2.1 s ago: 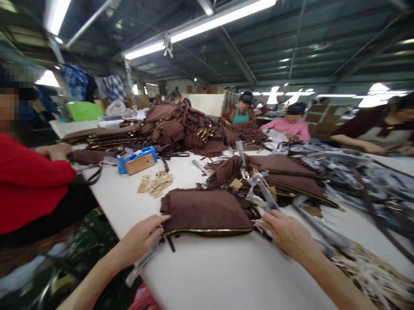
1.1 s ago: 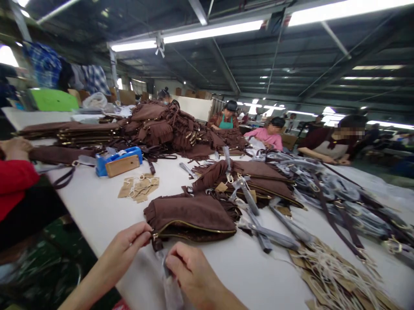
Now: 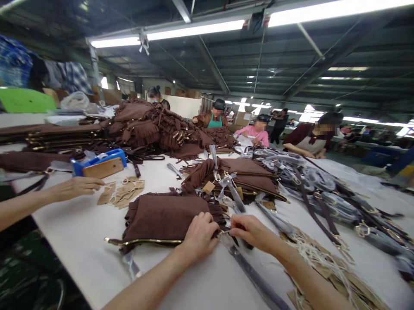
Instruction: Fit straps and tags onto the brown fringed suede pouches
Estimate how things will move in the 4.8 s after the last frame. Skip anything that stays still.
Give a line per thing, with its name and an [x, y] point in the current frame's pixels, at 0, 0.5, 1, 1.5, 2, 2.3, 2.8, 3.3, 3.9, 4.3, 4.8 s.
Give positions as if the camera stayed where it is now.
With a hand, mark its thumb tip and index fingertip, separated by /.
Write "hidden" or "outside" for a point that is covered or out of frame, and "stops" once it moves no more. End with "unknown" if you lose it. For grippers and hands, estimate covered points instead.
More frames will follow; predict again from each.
brown fringed suede pouch: [169, 218] [168, 217] [169, 218] [170, 219] [169, 207] [168, 198] [159, 202] [157, 197] [165, 205] [154, 207] [153, 219]
left hand: [218, 238]/[219, 234] [213, 237]/[219, 231] [213, 229]/[220, 232] [209, 234]/[210, 231] [123, 242]/[139, 220] [125, 193]/[122, 206] [117, 174]/[121, 184] [124, 164]/[128, 171] [125, 171]/[127, 178] [140, 180]/[136, 184] [138, 191]/[137, 194]
right hand: [232, 231]/[237, 235] [234, 227]/[237, 235] [244, 222]/[242, 227] [211, 236]/[208, 226] [205, 193]/[207, 197] [206, 180]/[207, 182] [195, 175]/[205, 179] [189, 177]/[199, 178] [196, 182]/[202, 187] [145, 172]/[154, 164] [169, 170]/[169, 176]

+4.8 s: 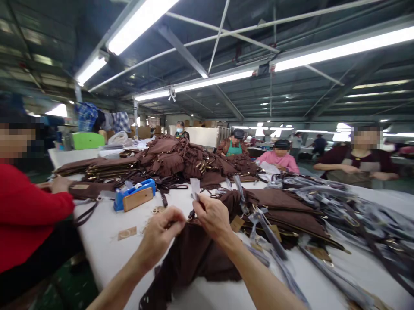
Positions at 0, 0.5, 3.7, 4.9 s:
brown fringed suede pouch: [194, 254] [200, 239] [255, 199] [255, 199]
left hand: [181, 223]/[179, 226] [157, 217]/[159, 214] unknown
right hand: [203, 202]/[203, 208] [247, 183]/[248, 191] outside outside

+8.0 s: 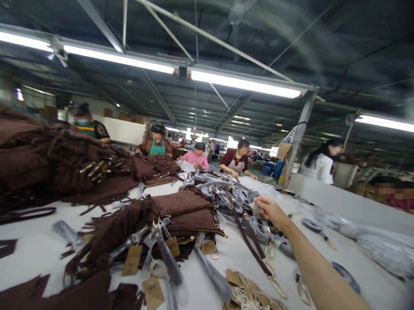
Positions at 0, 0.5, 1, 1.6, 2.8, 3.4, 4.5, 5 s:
brown fringed suede pouch: [71, 298] [71, 298] [71, 298] [71, 298] outside outside outside outside
coiled plastic-wrapped shoulder strap: [258, 209] [102, 307] hidden hidden hidden hidden hidden outside
right hand: [251, 198]/[253, 204] outside unknown

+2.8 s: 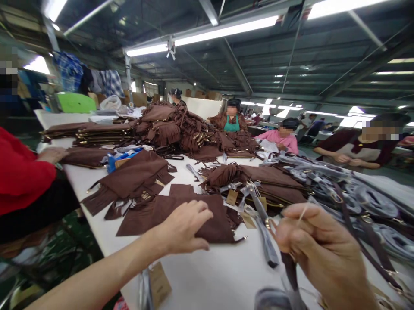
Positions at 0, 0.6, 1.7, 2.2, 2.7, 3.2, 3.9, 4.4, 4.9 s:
brown fringed suede pouch: [184, 220] [187, 218] [198, 218] [191, 211] [199, 214] [197, 216] [194, 221] [194, 218] [195, 217]
coiled plastic-wrapped shoulder strap: [278, 297] hidden [219, 273] [252, 270] [228, 282] [222, 283] [209, 268] [222, 264] [221, 261]
thin white tag string: [302, 214] hidden hidden hidden hidden hidden hidden [166, 224] [170, 220]
left hand: [209, 248]/[213, 223] [189, 231]/[192, 231] [153, 224]/[157, 228] [137, 221]/[143, 226] [163, 201]/[167, 207] [167, 200]/[169, 205] [156, 232]/[167, 225] [156, 227]/[162, 224] [159, 225]/[167, 225]
right hand: [284, 228]/[281, 217] [211, 250]/[206, 257] [165, 247]/[160, 261] [233, 231]/[233, 241] [201, 238]/[199, 247] [179, 232]/[180, 240] [168, 220]/[176, 228] [174, 228]/[173, 237] [171, 225]/[168, 235]

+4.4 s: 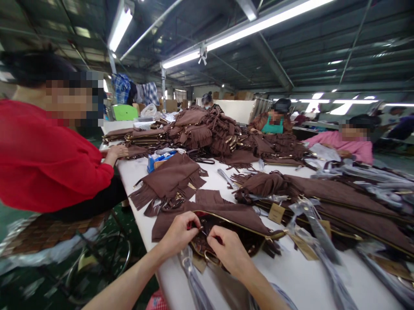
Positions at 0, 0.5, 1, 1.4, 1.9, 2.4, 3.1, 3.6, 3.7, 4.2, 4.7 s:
coiled plastic-wrapped shoulder strap: [275, 297] [272, 292] [250, 297] [254, 292] stops
thin white tag string: [203, 231] [209, 228] [215, 225] [221, 222] [226, 224] [223, 234] stops
left hand: [193, 232]/[199, 230] [196, 230]/[204, 232] [194, 222]/[199, 229] [224, 237]/[220, 240] [223, 233]/[221, 236] [221, 232]/[216, 237] [221, 232]/[218, 225] [222, 232]/[220, 230] [223, 234]/[223, 236] [221, 231]/[221, 241] [221, 232]/[221, 242]
right hand: [212, 237]/[211, 247] [208, 233]/[205, 243] [219, 231]/[213, 238] [229, 219]/[226, 223] [232, 222]/[226, 221] [229, 224]/[223, 231] [226, 229]/[220, 235] [224, 232]/[226, 241] [225, 232]/[227, 242] [226, 229]/[220, 236] [227, 229]/[221, 236]

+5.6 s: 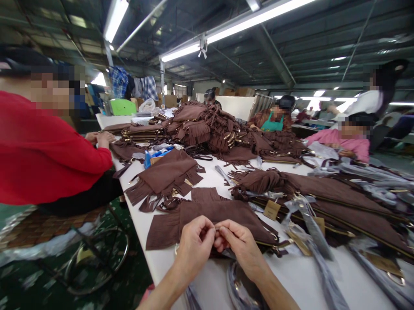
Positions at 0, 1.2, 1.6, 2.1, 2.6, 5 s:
brown fringed suede pouch: [218, 222] [216, 223] [215, 224] [211, 225] [212, 223] [298, 181]
coiled plastic-wrapped shoulder strap: [244, 283] [244, 283] [244, 288] [223, 250] hidden hidden
left hand: [212, 229]/[212, 239] [208, 236]/[215, 230] [193, 230]/[196, 237] [201, 235]/[204, 248] [199, 259]/[220, 247] unknown
right hand: [218, 227]/[213, 233] [229, 223]/[220, 220] outside/[236, 271] [237, 255]/[228, 253] [281, 242]/[266, 231] [325, 196]/[316, 195]

